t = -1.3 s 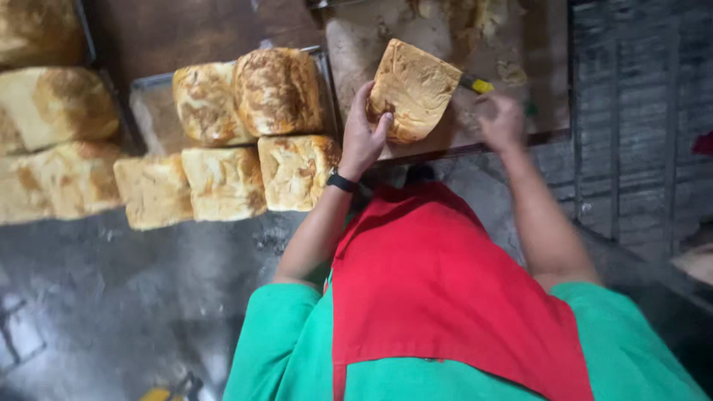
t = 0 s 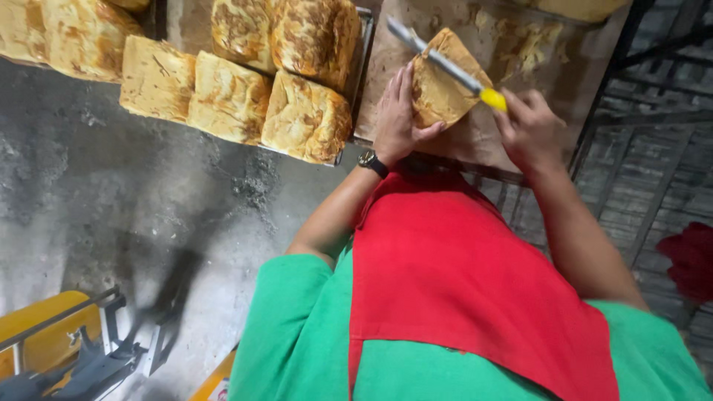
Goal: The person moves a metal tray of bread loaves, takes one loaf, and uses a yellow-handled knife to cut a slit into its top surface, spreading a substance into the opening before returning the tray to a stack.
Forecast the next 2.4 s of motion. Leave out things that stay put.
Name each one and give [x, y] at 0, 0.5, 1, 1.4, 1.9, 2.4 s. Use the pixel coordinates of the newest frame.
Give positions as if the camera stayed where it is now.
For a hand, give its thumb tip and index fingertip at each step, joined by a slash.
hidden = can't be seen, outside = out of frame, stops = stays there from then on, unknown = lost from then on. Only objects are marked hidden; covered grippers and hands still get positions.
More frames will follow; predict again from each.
square golden bread loaf: [448, 80] [444, 80] [449, 81] [442, 84] [439, 92] [433, 87]
yellow-handled knife: [468, 81] [493, 86] [511, 98] [516, 100] [504, 117] [505, 111]
left hand: [442, 124]/[406, 63] [441, 123]/[406, 63] [439, 127]/[407, 67] [436, 128]/[404, 68] [445, 50]/[435, 29] unknown
right hand: [495, 113]/[503, 97] [515, 116]/[525, 94] [532, 129]/[542, 117] [527, 118]/[535, 108] [515, 140]/[514, 141] [516, 148]/[515, 148]

